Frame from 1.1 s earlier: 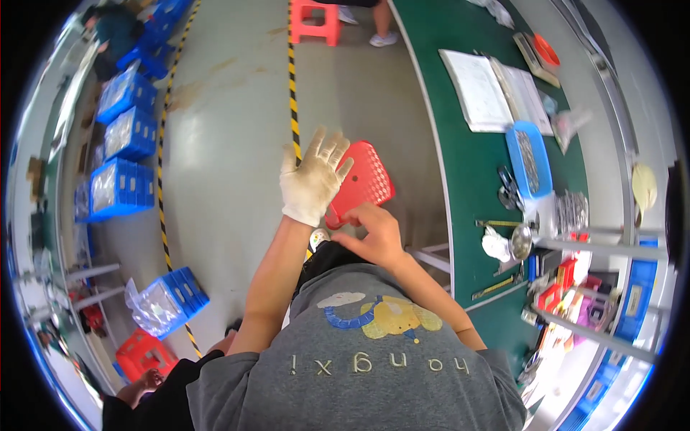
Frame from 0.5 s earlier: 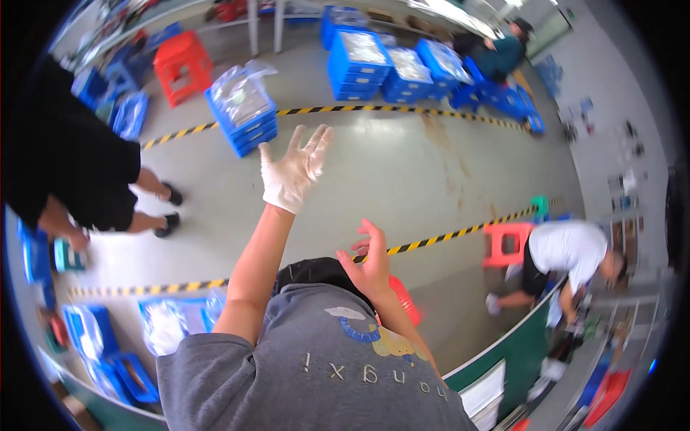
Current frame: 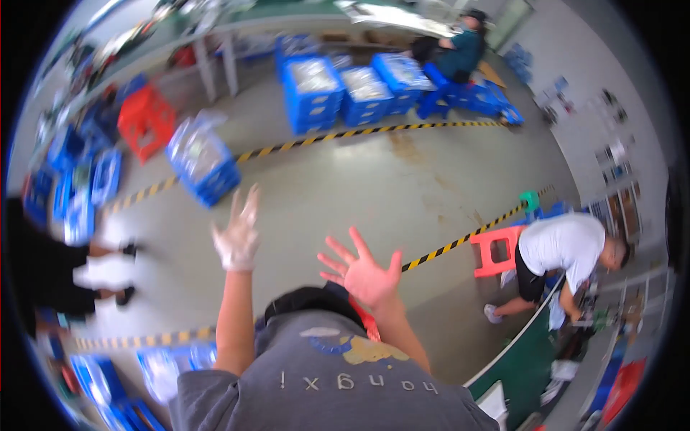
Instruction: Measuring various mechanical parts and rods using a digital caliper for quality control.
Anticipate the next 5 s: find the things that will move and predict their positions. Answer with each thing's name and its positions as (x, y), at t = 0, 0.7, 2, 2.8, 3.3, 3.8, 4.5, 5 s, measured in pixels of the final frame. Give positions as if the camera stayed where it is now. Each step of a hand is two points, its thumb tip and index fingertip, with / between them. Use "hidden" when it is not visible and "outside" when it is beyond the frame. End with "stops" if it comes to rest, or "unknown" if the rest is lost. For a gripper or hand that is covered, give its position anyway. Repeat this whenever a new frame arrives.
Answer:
white work glove: (238, 235) (437, 195) (354, 218) (294, 310) (312, 409) outside hidden hidden
left hand: (210, 218)/(237, 191) (456, 186)/(444, 190) (339, 244)/(319, 225) (268, 304)/(262, 307) (328, 410)/(318, 410) (391, 370)/(388, 365) (239, 264)/(231, 261) (377, 199)/(378, 198)
right hand: (395, 256)/(350, 231) (521, 331)/(525, 292) (315, 203)/(316, 201) (259, 300)/(255, 294) (272, 423)/(273, 417) outside outside (538, 318)/(530, 259)

